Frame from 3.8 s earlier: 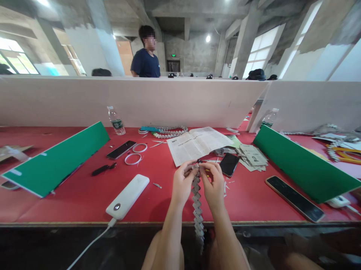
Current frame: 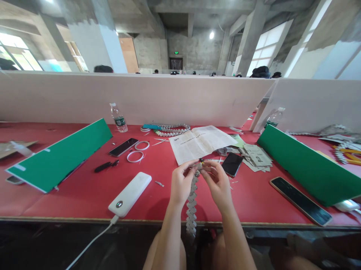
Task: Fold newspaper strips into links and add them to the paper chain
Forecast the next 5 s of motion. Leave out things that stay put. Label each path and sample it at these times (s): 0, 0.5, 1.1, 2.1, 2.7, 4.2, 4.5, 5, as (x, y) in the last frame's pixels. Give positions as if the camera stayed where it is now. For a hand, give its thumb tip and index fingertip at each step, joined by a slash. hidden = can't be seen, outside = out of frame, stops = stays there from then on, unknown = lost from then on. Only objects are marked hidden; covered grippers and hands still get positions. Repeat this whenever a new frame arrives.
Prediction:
zigzag newspaper chain: (192, 202) (188, 205) (188, 205) (188, 205) (190, 205) (197, 205) (200, 205) (202, 207)
left hand: (198, 166)/(201, 160) (196, 167)/(196, 159) (195, 167)/(194, 159) (199, 168)/(196, 159) (199, 168)/(201, 164) (196, 167)/(198, 166) (195, 165)/(197, 163) (193, 167)/(196, 167)
right hand: (204, 171)/(204, 164) (200, 179)/(199, 165) (202, 177)/(198, 166) (206, 174)/(201, 168) (204, 175)/(200, 169) (199, 171)/(196, 170) (197, 171)/(196, 178) (196, 173)/(196, 179)

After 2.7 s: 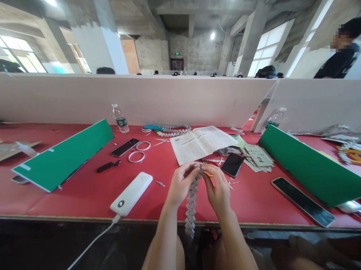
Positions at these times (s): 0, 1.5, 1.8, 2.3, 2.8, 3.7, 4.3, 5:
zigzag newspaper chain: (191, 205) (198, 205) (200, 205) (203, 207) (207, 206) (207, 207) (209, 206) (204, 205)
right hand: (205, 175)/(201, 168) (200, 171)/(197, 170) (198, 171)/(197, 178) (197, 172)/(196, 179) (199, 172)/(198, 180) (199, 170)/(196, 178) (203, 172)/(199, 179) (200, 170)/(197, 177)

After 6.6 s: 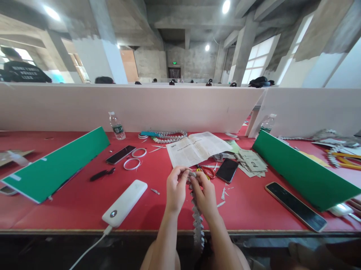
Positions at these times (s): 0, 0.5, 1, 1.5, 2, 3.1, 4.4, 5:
zigzag newspaper chain: (196, 214) (201, 214) (204, 212) (206, 211) (208, 211) (209, 209) (198, 214) (190, 214)
folded newspaper link: hidden hidden hidden hidden hidden hidden (210, 163) (201, 171)
left hand: (188, 170)/(190, 171) (193, 174)/(196, 175) (193, 172)/(195, 173) (200, 174)/(202, 175) (201, 176)/(202, 175) (206, 179)/(204, 177) (201, 171)/(196, 172) (200, 172)/(199, 174)
right hand: (192, 177)/(189, 178) (196, 179)/(193, 179) (198, 178)/(194, 178) (203, 178)/(199, 180) (203, 177)/(202, 183) (243, 160)/(241, 156) (213, 162)/(213, 162) (206, 174)/(205, 169)

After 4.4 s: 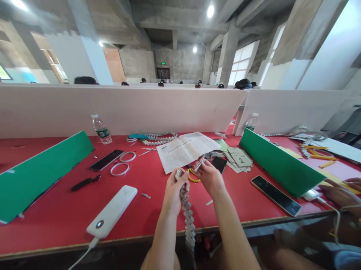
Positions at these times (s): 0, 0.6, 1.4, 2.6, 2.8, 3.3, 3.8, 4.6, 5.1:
zigzag newspaper chain: (188, 214) (181, 215) (184, 218) (181, 220) (183, 214) (184, 211) (184, 211) (192, 210) (192, 211)
folded newspaper link: (199, 164) (191, 171) (196, 175) (192, 178) (194, 175) (209, 175) (205, 177) (195, 176) (193, 176)
left hand: (191, 172)/(186, 173) (190, 173)/(189, 175) (194, 174)/(195, 171) (190, 175)/(192, 175) (189, 173)/(189, 170) (176, 173)/(179, 169) (182, 173)/(180, 170) (190, 175)/(189, 170) (191, 175)/(189, 171)
right hand: (203, 162)/(203, 162) (196, 174)/(195, 169) (199, 178)/(197, 173) (194, 180)/(193, 181) (197, 177)/(196, 180) (209, 175)/(207, 173) (206, 179)/(209, 179) (198, 179)/(196, 173) (196, 181)/(195, 176)

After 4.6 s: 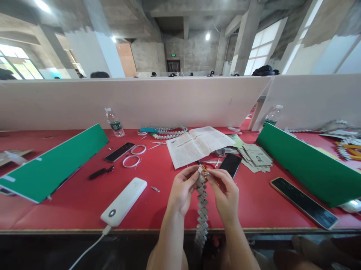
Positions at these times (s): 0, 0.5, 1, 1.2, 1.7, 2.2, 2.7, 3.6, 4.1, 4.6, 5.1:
zigzag newspaper chain: (202, 210) (202, 211) (202, 211) (203, 211) (202, 210) (203, 211) (201, 210) (204, 210) (190, 208) (192, 206) (193, 206)
folded newspaper link: (206, 173) (204, 174) (204, 173) (204, 173) (206, 173) (206, 174) (206, 171) (211, 174) (215, 169) (215, 170) (220, 177)
left hand: (200, 172)/(199, 167) (202, 173)/(200, 168) (201, 173)/(199, 167) (203, 172)/(200, 167) (202, 173)/(202, 167) (203, 172)/(202, 168) (203, 173)/(201, 166) (210, 176)/(213, 177) (183, 167)/(183, 167) (188, 169)/(189, 168) (191, 169)/(192, 168)
right hand: (210, 177)/(207, 171) (207, 179)/(206, 173) (207, 179)/(206, 173) (208, 178)/(207, 173) (209, 177)/(213, 178) (209, 177)/(213, 182) (212, 174)/(205, 168) (213, 173)/(211, 178) (215, 171)/(216, 160) (212, 171)/(213, 165) (217, 176)/(214, 173)

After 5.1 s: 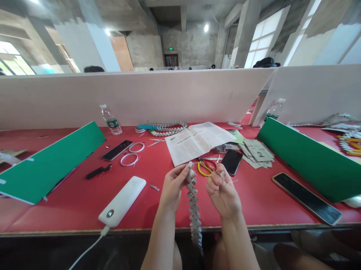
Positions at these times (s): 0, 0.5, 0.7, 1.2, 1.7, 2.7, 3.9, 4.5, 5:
zigzag newspaper chain: (193, 205) (194, 204) (193, 205) (190, 205) (191, 205) (194, 206) hidden (150, 173) (150, 173)
folded newspaper link: (222, 175) (213, 177) (212, 177) (197, 169) (197, 169) (206, 169) (231, 166) (201, 169) (185, 171)
right hand: (219, 174)/(215, 171) (214, 175)/(213, 167) (214, 174)/(213, 169) (199, 173)/(198, 170) (200, 172)/(199, 168) (207, 170)/(209, 165) (233, 166)/(233, 162) (203, 174)/(200, 174) (193, 179)/(188, 179)

